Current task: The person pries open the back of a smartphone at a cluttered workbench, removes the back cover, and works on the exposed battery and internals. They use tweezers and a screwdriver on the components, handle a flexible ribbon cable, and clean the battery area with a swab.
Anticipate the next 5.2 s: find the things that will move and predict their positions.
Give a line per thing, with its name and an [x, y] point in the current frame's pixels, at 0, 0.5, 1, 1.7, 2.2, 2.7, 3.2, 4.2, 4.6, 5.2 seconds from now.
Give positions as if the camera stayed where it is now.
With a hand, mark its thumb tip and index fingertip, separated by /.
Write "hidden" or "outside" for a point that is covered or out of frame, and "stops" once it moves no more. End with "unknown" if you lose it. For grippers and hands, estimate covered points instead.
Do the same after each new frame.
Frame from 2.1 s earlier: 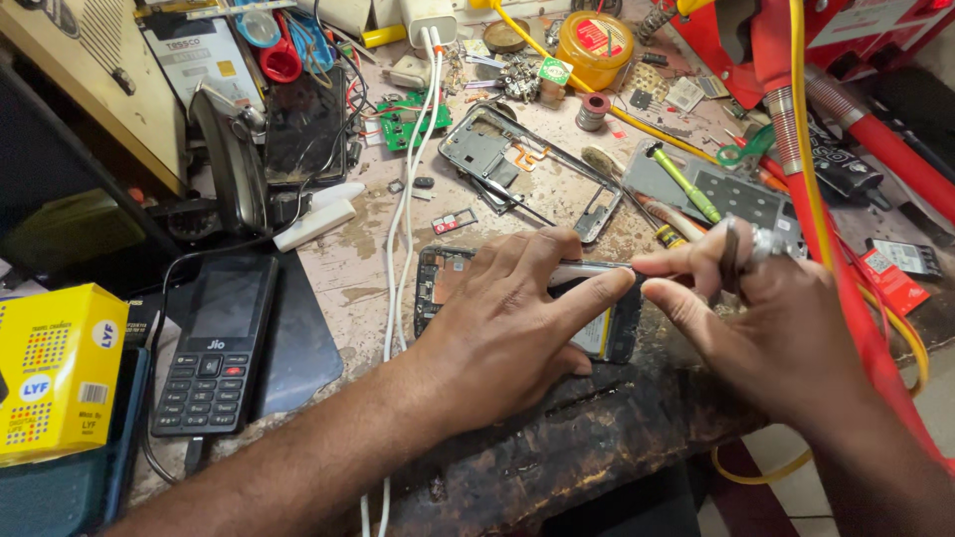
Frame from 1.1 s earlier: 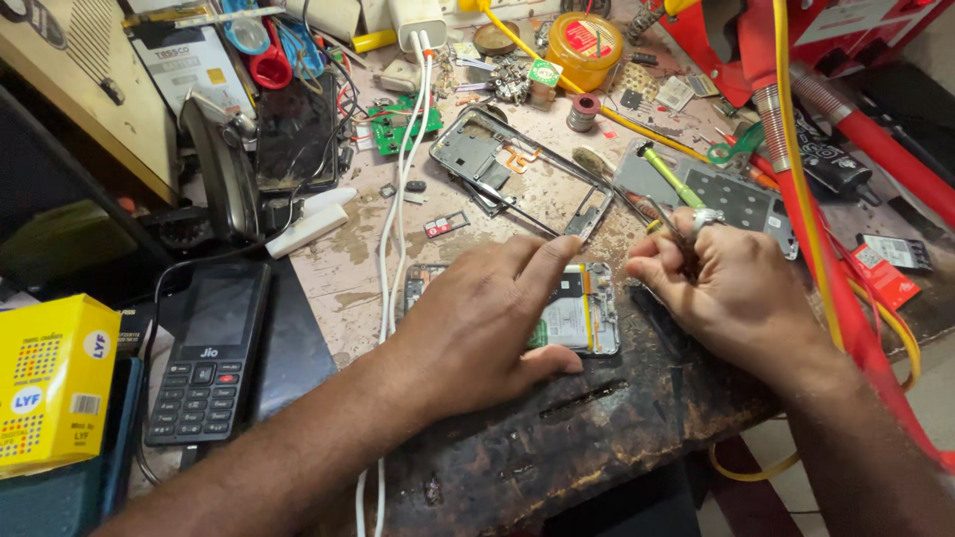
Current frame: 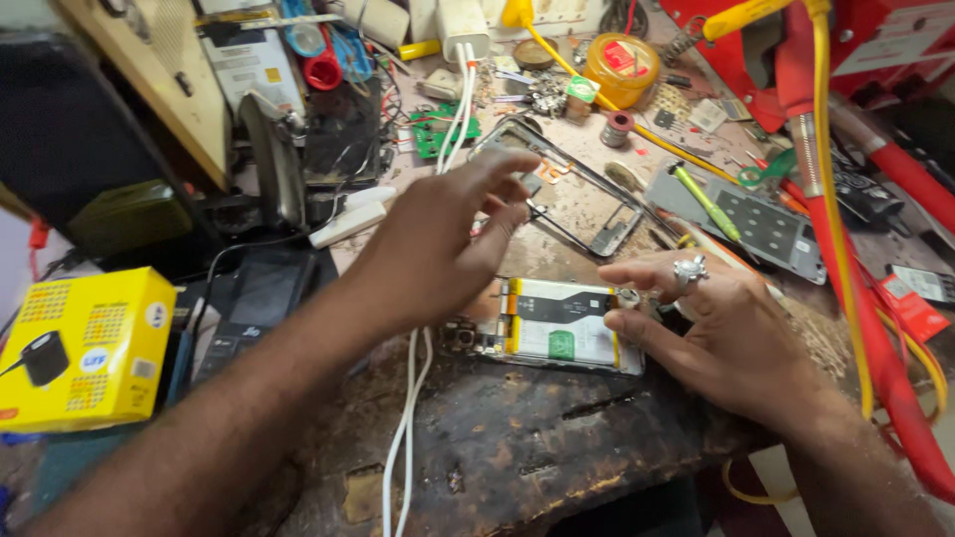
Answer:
orange and black flex ribbon cable: [561, 307] [561, 307] [556, 314] [556, 309] [551, 310] [552, 312] [552, 312] [534, 312] hidden hidden
black metal tweezers: [693, 273] [721, 291] stops
left hand: [523, 213]/[533, 163] [499, 303]/[498, 299] [493, 309]/[482, 309] [493, 328]/[485, 316] [482, 317]/[475, 314] [481, 309]/[474, 307] [491, 308]/[472, 311] [491, 363]/[491, 250] [522, 367]/[511, 238] [542, 369]/[536, 260]
right hand: [616, 323]/[611, 276] [583, 292]/[579, 271] [584, 295]/[580, 280] [583, 295]/[580, 279] [580, 296]/[577, 281] [576, 294]/[573, 281] [574, 293]/[570, 280] [547, 304]/[549, 283] [532, 307]/[551, 292] [546, 300]/[586, 288]

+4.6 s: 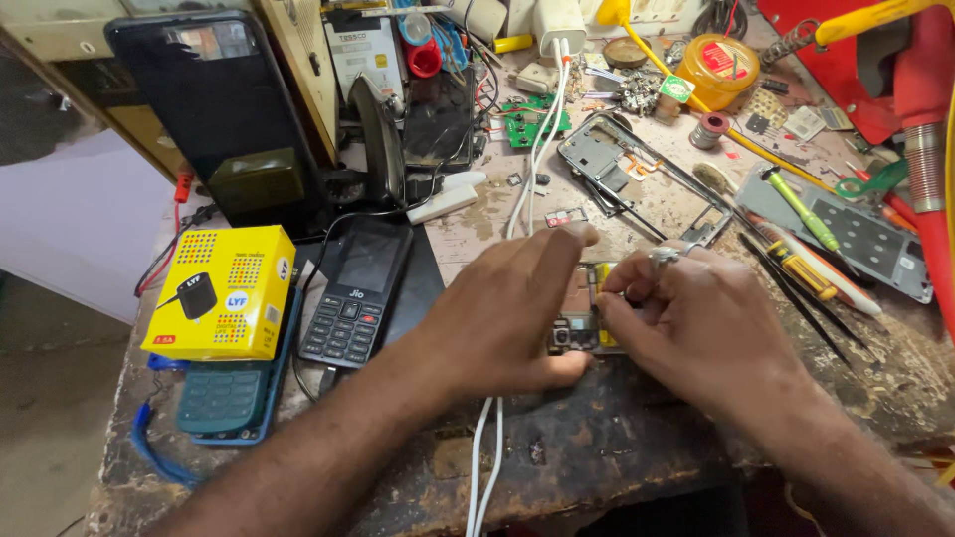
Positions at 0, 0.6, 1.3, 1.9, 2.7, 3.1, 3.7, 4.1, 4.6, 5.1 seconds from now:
opened smartphone with exposed battery: [603, 309] [620, 324] [624, 302] [631, 295] [626, 269] stops
orange and black flex ribbon cable: hidden hidden hidden [691, 268] [612, 285] [622, 367] [623, 383] [621, 380] [626, 374] [611, 384]
left hand: [582, 360]/[585, 231] [603, 363]/[612, 254] [609, 368]/[596, 237] [627, 328]/[602, 223] [573, 241]/[588, 226] [621, 308]/[620, 325] [617, 313]/[635, 325] [620, 320]/[635, 331] [624, 323]/[640, 334] [624, 315]/[639, 339]
right hand: [597, 302]/[615, 289] [611, 297]/[650, 289] [666, 301]/[662, 278] [811, 295]/[794, 272] [682, 349]/[667, 333] [658, 305]/[649, 276] [668, 320]/[650, 304] [668, 326]/[652, 308] [673, 328]/[660, 308] [677, 338]/[661, 316]

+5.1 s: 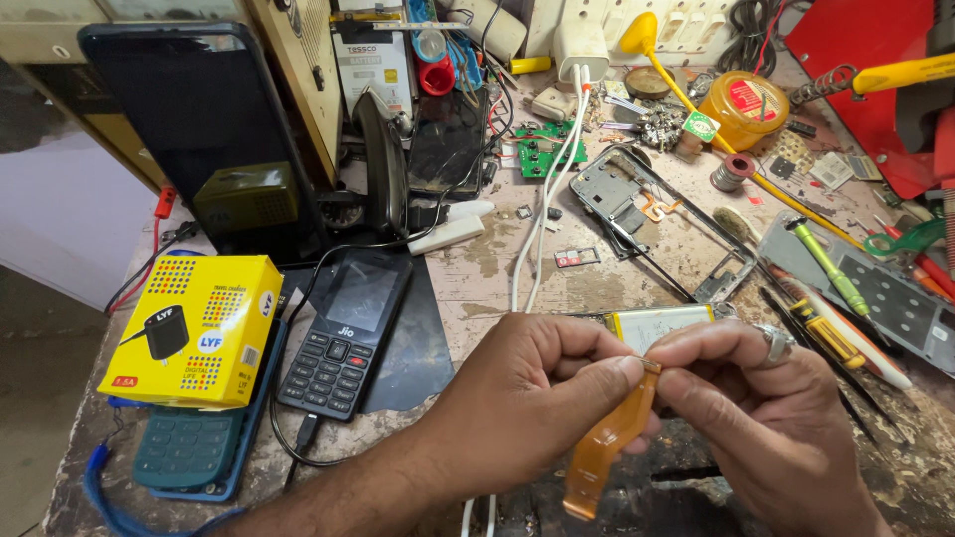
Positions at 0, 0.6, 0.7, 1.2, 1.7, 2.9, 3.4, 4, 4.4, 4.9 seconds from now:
opened smartphone with exposed battery: [643, 331] [643, 331] [643, 331] [643, 331] [643, 331] [643, 331] [643, 357] [663, 400] stops
orange and black flex ribbon cable: [612, 436] [610, 426] [613, 423] [619, 417] [636, 402] [627, 308] [764, 226] [739, 234] [678, 284] [681, 298]
left hand: [632, 368]/[645, 392] [634, 368]/[651, 382] [635, 370]/[654, 381] [636, 373]/[647, 394] [634, 373]/[648, 381] [558, 330]/[546, 250] [566, 429]/[549, 253] [575, 451]/[589, 300] [576, 458]/[602, 303] [564, 470]/[592, 276]
right hand: [683, 388]/[667, 363] [669, 386]/[663, 363] [669, 384]/[664, 361] [671, 387]/[666, 361] [668, 388]/[664, 363] [627, 348]/[629, 324] [765, 264]/[763, 244] [744, 267]/[742, 252] [702, 277]/[708, 261] [796, 316]/[803, 299]

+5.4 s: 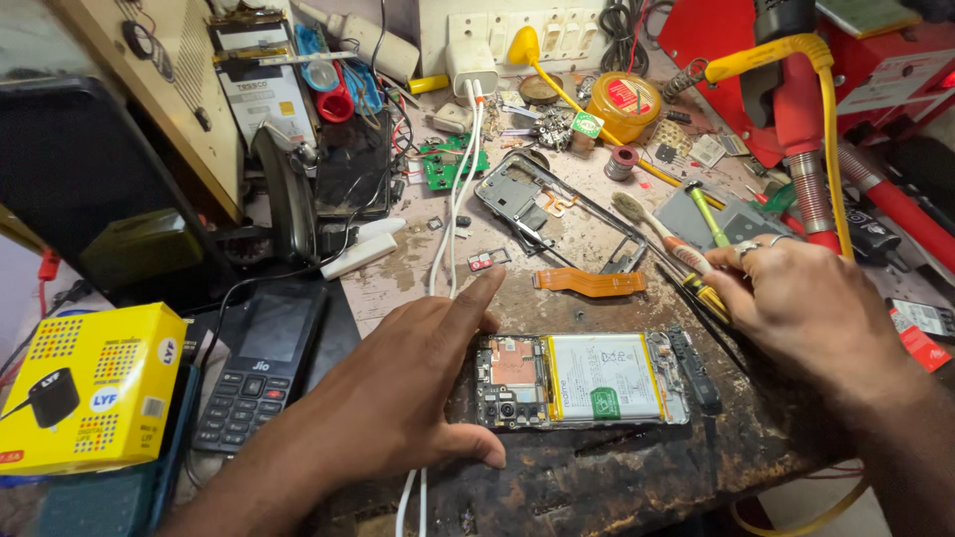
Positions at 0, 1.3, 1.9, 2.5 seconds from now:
white and orange toothbrush: [689, 257] [625, 445] [598, 406] [558, 381]
left hand: [505, 471]/[494, 263] [531, 449]/[514, 262] [531, 445]/[517, 273] [543, 444]/[493, 221]
right hand: [705, 279]/[711, 260] [699, 493]/[648, 447] [680, 470]/[624, 411] [622, 417]/[592, 370]

